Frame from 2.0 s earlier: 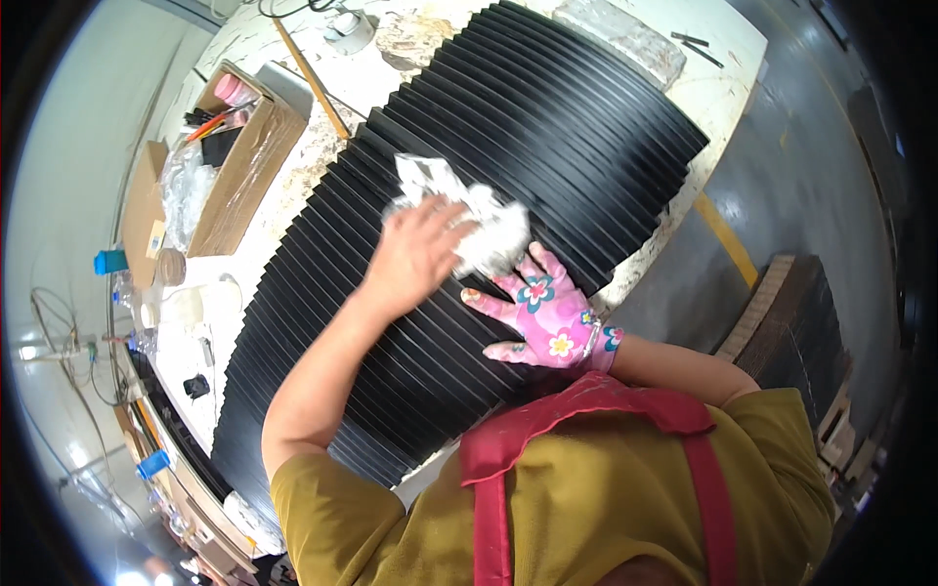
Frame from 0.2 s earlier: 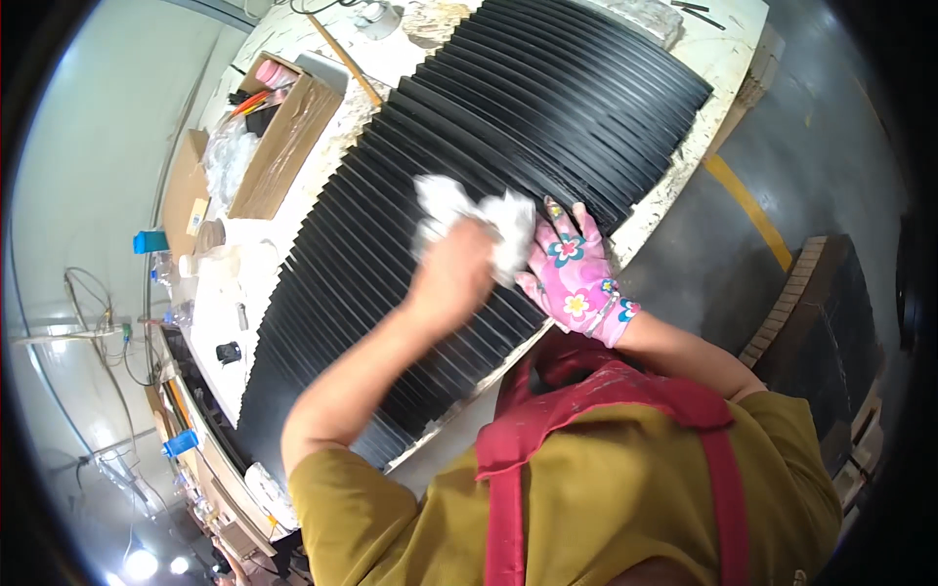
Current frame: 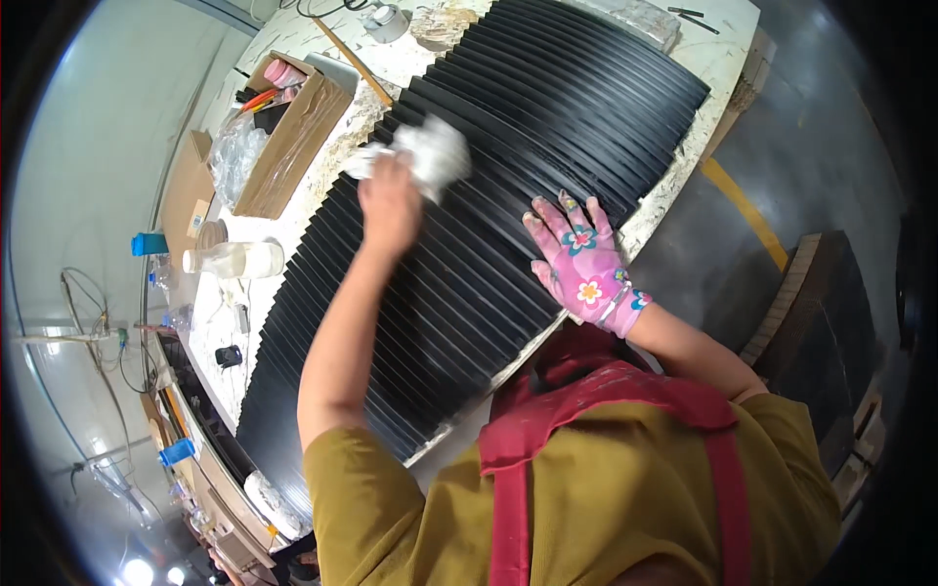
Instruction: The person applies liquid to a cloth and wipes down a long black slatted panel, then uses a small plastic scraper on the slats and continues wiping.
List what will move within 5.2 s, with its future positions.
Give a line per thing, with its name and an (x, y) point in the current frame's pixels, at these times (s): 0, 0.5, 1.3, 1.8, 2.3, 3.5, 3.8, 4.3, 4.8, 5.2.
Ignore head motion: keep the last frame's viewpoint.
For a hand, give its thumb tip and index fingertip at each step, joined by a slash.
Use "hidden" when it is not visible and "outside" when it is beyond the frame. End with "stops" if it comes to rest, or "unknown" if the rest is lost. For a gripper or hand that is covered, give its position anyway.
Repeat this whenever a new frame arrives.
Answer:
stained white cloth: (416, 157) (411, 115) (478, 237) (475, 257) (455, 239) (369, 213) (348, 178) (451, 302) (421, 180) (390, 118)
left hand: (430, 194)/(430, 166) (407, 144)/(404, 118) (448, 241)/(456, 211) (459, 266)/(463, 236) (433, 257)/(436, 232) (376, 259)/(375, 243) (353, 221)/(348, 199) (429, 340)/(415, 320) (442, 209)/(442, 191) (386, 153)/(388, 140)
right hand: (538, 266)/(535, 217) (508, 284)/(517, 228) (521, 278)/(530, 226) (519, 280)/(527, 227) (474, 326)/(482, 266) (456, 345)/(453, 288) (449, 370)/(444, 314) (491, 327)/(499, 258) (519, 272)/(504, 240) (522, 277)/(503, 245)

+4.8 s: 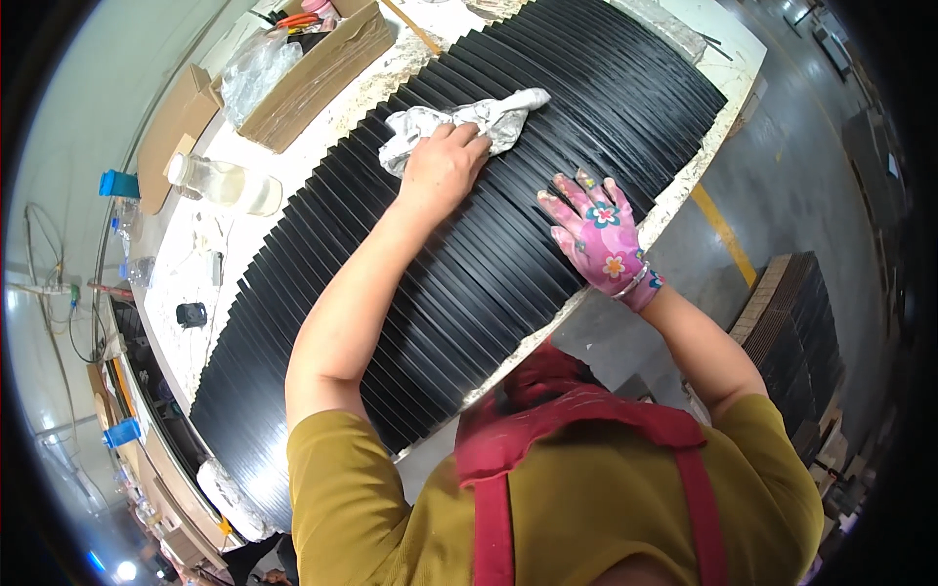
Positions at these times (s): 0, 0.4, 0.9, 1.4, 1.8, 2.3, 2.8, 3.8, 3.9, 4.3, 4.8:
stained white cloth: (462, 126) (425, 68) (402, 60) (407, 66) (342, 120) (321, 132) (289, 362) (272, 421) stops
left hand: (479, 159)/(482, 140) (414, 102)/(418, 90) (392, 91)/(399, 83) (402, 97)/(396, 84) (354, 142)/(340, 136) (299, 197)/(286, 179) (315, 389)/(286, 380) (292, 439)/(271, 429) stops
right hand: (556, 230)/(546, 195) (559, 235)/(546, 200) (559, 237)/(545, 200) (558, 242)/(546, 205) (544, 257)/(535, 209) (513, 292)/(501, 236) (463, 301)/(428, 268) (462, 221)/(444, 187) (463, 217)/(445, 185) (464, 216)/(446, 184) (466, 210)/(451, 176)

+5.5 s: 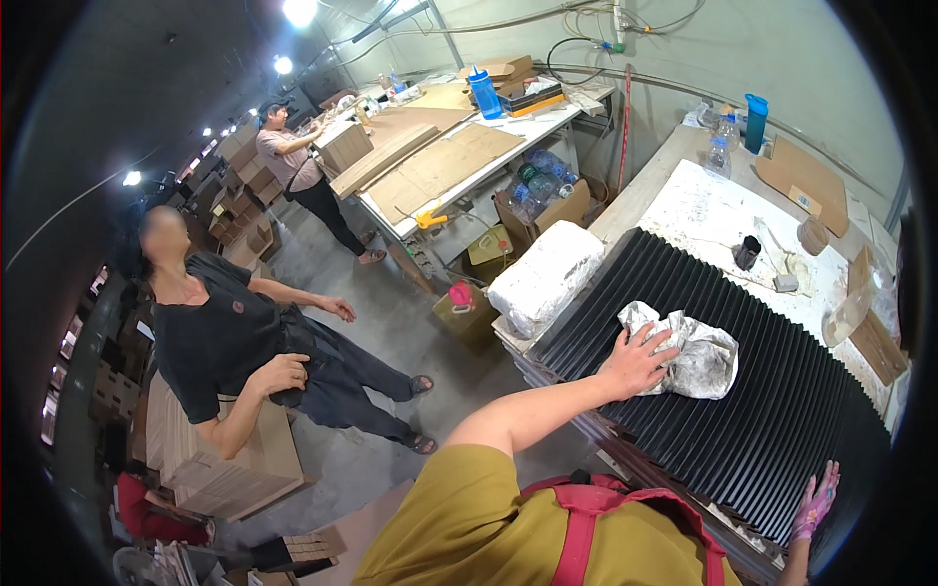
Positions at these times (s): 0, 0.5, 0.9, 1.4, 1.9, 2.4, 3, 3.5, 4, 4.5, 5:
stained white cloth: (688, 351) (688, 352) (691, 351) (688, 352) (690, 351) (690, 350) (689, 351) (688, 351) (685, 349) (661, 349) (674, 338)

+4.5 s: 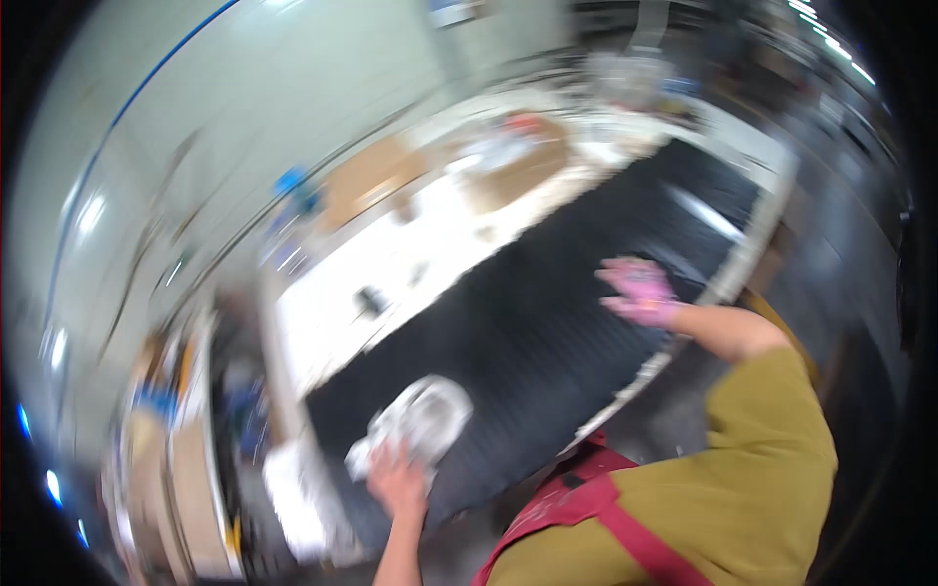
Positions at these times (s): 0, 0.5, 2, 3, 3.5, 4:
stained white cloth: (416, 425) (415, 404) (623, 314) (667, 269) (635, 317) (657, 285)
left hand: (419, 462)/(405, 439) (399, 452)/(388, 432) (623, 330)/(624, 303) (586, 298)/(565, 274) (613, 271)/(612, 281) (484, 230)/(441, 218)
right hand: (611, 303)/(606, 273) (603, 305)/(602, 275) (630, 310)/(612, 295) (688, 265)/(673, 264) (640, 287)/(611, 285) (681, 265)/(656, 259)

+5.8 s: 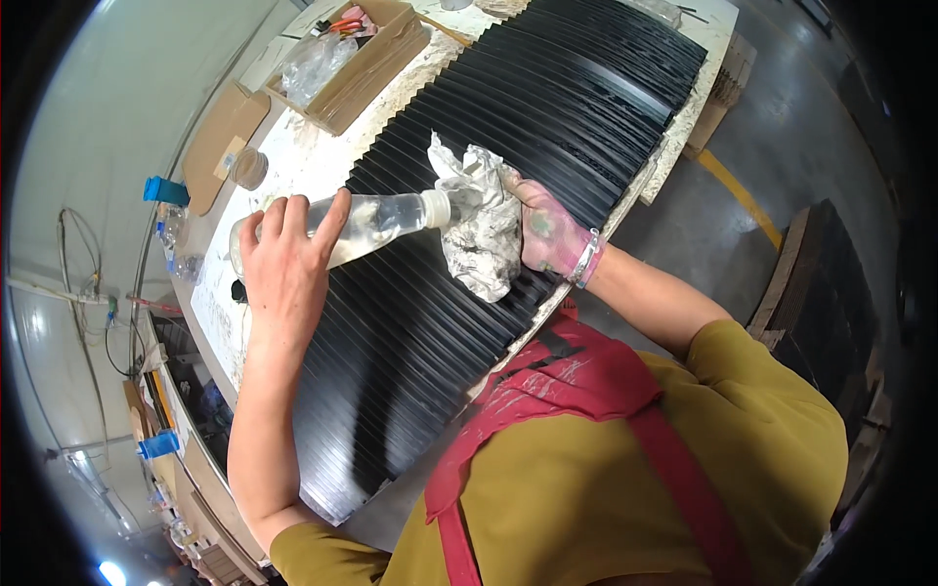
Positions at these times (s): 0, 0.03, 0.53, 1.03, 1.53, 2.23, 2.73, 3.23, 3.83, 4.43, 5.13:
stained white cloth: (479, 220) (480, 218) (473, 219) (416, 237) (583, 167) (450, 107) (441, 144) (458, 153) (382, 127) (368, 127) (466, 205)
clear plastic bottle with white cap: (349, 227) (354, 228) (352, 246) (352, 239) (255, 167) (265, 183) stops
left hand: (306, 239)/(339, 189) (310, 240)/(344, 192) (305, 258)/(343, 212) (327, 273)/(328, 219) (282, 176)/(252, 164) (585, 202)/(571, 163) (596, 202)/(583, 159) (598, 199)/(584, 158) (616, 221)/(608, 180) (607, 219)/(594, 171) (577, 231)/(568, 191)
right hand: (497, 166)/(466, 171) (498, 166)/(468, 169) (493, 177)/(465, 172) (425, 180)/(403, 187) (622, 145)/(579, 136) (490, 120)/(479, 100) (469, 141)/(459, 133) (494, 148)/(474, 138) (391, 127)/(385, 121) (358, 133)/(363, 134) (486, 190)/(469, 184)

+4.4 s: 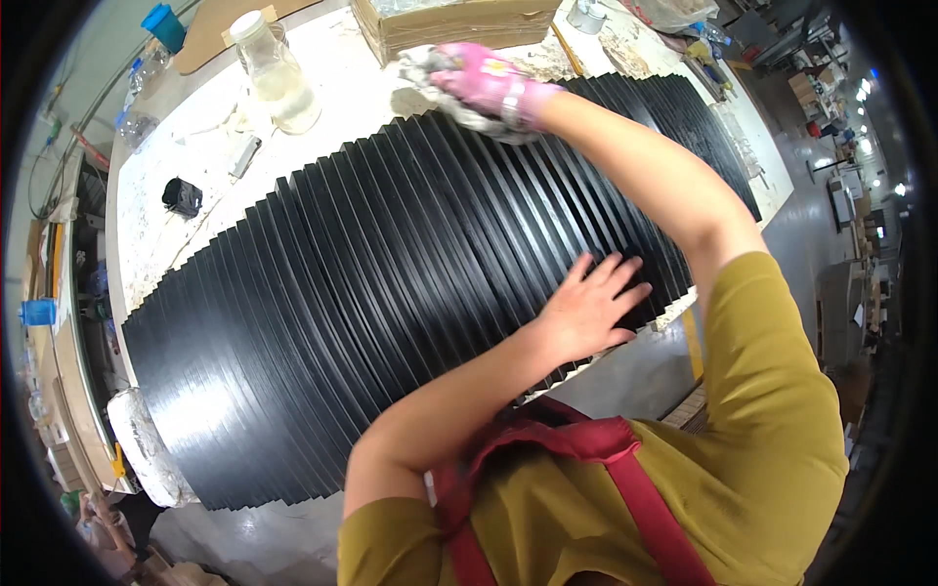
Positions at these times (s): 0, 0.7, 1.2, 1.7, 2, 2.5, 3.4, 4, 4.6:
stained white cloth: (447, 91) (500, 244) (406, 131) (406, 107) (469, 169) (402, 286) (369, 279) (411, 160) (561, 345)
left hand: (626, 335)/(640, 286) (594, 331)/(607, 290) (531, 354)/(537, 303) (529, 352)/(538, 302) (528, 348)/(536, 299) (498, 389)/(507, 339) (456, 390)/(462, 337) (461, 388)/(467, 336) (432, 366)/(438, 317)
right hand: (433, 89)/(434, 93) (532, 243)/(517, 225) (426, 146)/(425, 130) (419, 117)/(420, 113) (483, 182)/(475, 162) (443, 269)/(421, 241) (404, 280)/(378, 247) (424, 155)/(426, 118) (583, 357)/(530, 319)

